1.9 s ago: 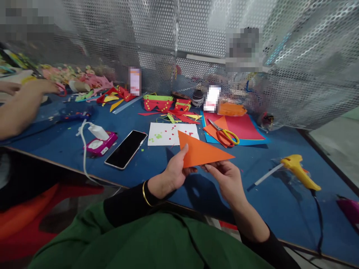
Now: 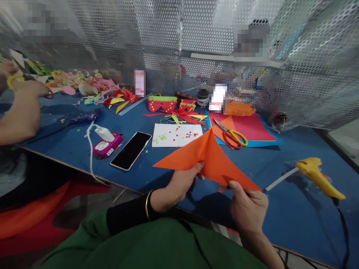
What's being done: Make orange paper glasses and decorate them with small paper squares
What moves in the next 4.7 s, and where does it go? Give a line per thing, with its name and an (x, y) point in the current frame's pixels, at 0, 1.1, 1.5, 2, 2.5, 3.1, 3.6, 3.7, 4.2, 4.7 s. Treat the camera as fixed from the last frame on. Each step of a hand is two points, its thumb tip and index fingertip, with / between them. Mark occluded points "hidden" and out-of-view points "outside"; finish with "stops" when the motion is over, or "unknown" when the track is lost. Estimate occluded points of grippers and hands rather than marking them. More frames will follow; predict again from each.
orange paper triangle: (209, 158) (208, 153) (206, 160) (204, 167) (202, 172) stops
left hand: (206, 161)/(202, 171) (205, 143)/(206, 150) (206, 148)/(204, 154) (208, 152)/(200, 162) (210, 158)/(192, 162) (188, 145)/(185, 149) (184, 142)/(181, 147) (184, 141)/(181, 146) (176, 139)/(175, 143) (169, 134)/(169, 139)
right hand: (227, 178)/(224, 188) (219, 158)/(220, 159) (217, 165)/(216, 168) (216, 176)/(223, 193) (224, 184)/(205, 173) (223, 190)/(207, 179) (220, 191)/(206, 179) (220, 190)/(206, 179) (217, 188)/(206, 177) (217, 186)/(205, 176)

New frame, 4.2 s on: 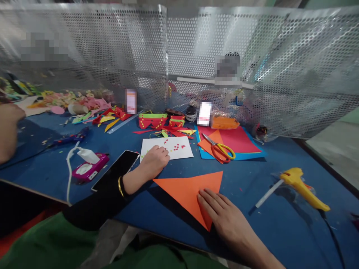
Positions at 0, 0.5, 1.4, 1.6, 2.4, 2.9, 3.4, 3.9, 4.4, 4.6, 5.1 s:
orange paper triangle: (194, 193) (194, 193) (194, 193) (194, 193) (194, 193) (194, 194) (191, 192) (190, 188) (190, 183) stops
red and yellow scissors: (219, 149) (219, 149) (219, 149) (217, 148) (200, 149) (204, 151) stops
left hand: (166, 157)/(165, 161) (159, 152)/(159, 157) (191, 210)/(195, 190) unknown
right hand: (209, 210)/(197, 197) (209, 207)/(196, 196) (224, 169)/(218, 162) (223, 154)/(225, 152) (208, 155)/(209, 154) (222, 203)/(206, 186) (210, 206)/(201, 194) (202, 204)/(196, 204) (199, 196)/(204, 187) (199, 196)/(203, 189) (198, 197)/(204, 191)

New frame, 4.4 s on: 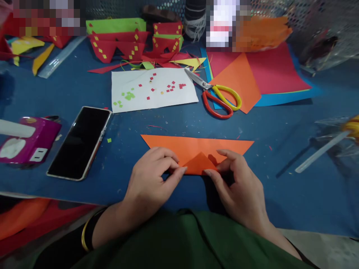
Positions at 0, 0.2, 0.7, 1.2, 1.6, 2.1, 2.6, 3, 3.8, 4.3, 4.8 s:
orange paper triangle: (197, 153) (197, 152) (199, 154) (199, 153) (200, 155) (201, 160) (201, 168) (199, 168) (208, 173) stops
smartphone with black screen and clear case: (80, 143) (80, 143) (80, 143) (80, 143) (80, 143) (80, 143) (80, 143) (80, 143) (84, 139) (81, 138) (106, 79)
left hand: (183, 164)/(178, 173) (184, 164)/(177, 172) (182, 164)/(175, 171) (183, 163)/(175, 172) (182, 163)/(173, 169) (192, 193)/(203, 168) (198, 200)/(203, 169) (190, 200)/(193, 170) (91, 158)/(59, 144) (76, 159)/(47, 142) (109, 92)/(81, 66)
right hand: (211, 167)/(217, 153) (210, 167)/(216, 155) (208, 167)/(217, 157) (208, 165)/(214, 156) (209, 165)/(213, 157) (211, 164)/(214, 153) (225, 179)/(226, 164) (199, 202)/(202, 173) (200, 180)/(198, 165) (199, 173)/(197, 162) (197, 173)/(194, 162)

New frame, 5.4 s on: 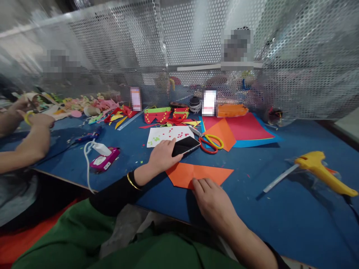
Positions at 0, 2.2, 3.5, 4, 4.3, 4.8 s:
red and yellow scissors: (208, 141) hidden (219, 143) (221, 138) (243, 139) (231, 181)
smartphone with black screen and clear case: (184, 146) (200, 127) (193, 130) stops
right hand: (197, 188)/(192, 179) (199, 124)/(197, 135) (202, 131)/(209, 128) (222, 142)/(231, 136) (241, 143)/(248, 130) (223, 198)/(227, 175)

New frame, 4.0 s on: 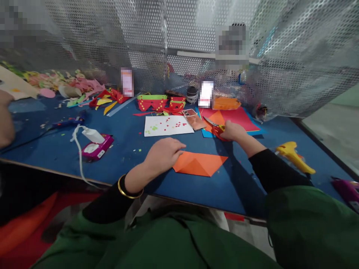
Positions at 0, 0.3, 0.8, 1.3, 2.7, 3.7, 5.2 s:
orange paper triangle: (198, 164) (198, 164) (198, 164) (193, 163) (207, 119) (201, 129) (199, 129)
red and yellow scissors: (217, 129) (237, 130) (229, 167) (209, 163) (223, 175) stops
left hand: (181, 150)/(185, 149) (196, 187)/(197, 170) (191, 178)/(196, 168) (186, 169)/(179, 168) (199, 127)/(196, 130) (202, 139)/(199, 137) (200, 137)/(197, 140)
right hand: (216, 133)/(224, 128) (235, 133)/(241, 123) (223, 179)/(225, 161) (210, 171)/(213, 156) (213, 128)/(211, 127) (204, 139)/(205, 139) (206, 136)/(208, 138)

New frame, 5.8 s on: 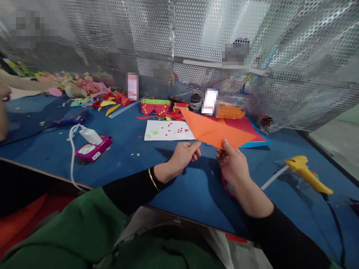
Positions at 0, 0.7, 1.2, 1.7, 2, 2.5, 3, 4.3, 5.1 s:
orange paper triangle: (217, 132) (214, 134) (216, 134) (218, 133) (217, 133) (211, 134) (208, 135) (195, 121) (180, 108)
red and yellow scissors: (227, 187) (227, 187) (227, 187) (227, 187) (227, 187) (227, 187) (227, 187) (231, 174) (211, 154)
left hand: (203, 141)/(200, 156) (139, 155)/(139, 155) (139, 155)/(137, 156) (156, 131)/(157, 132) (160, 119)/(161, 123) (206, 141)/(203, 141) (204, 144)/(202, 143) (193, 130)/(194, 130) (183, 119)/(182, 121)
right hand: (223, 137)/(227, 143) (221, 139)/(227, 147) (220, 140)/(226, 146) (222, 139)/(227, 144) (221, 140)/(226, 144) (214, 142)/(217, 144) (210, 144)/(210, 151) (229, 178)/(234, 167) (210, 158)/(204, 150)

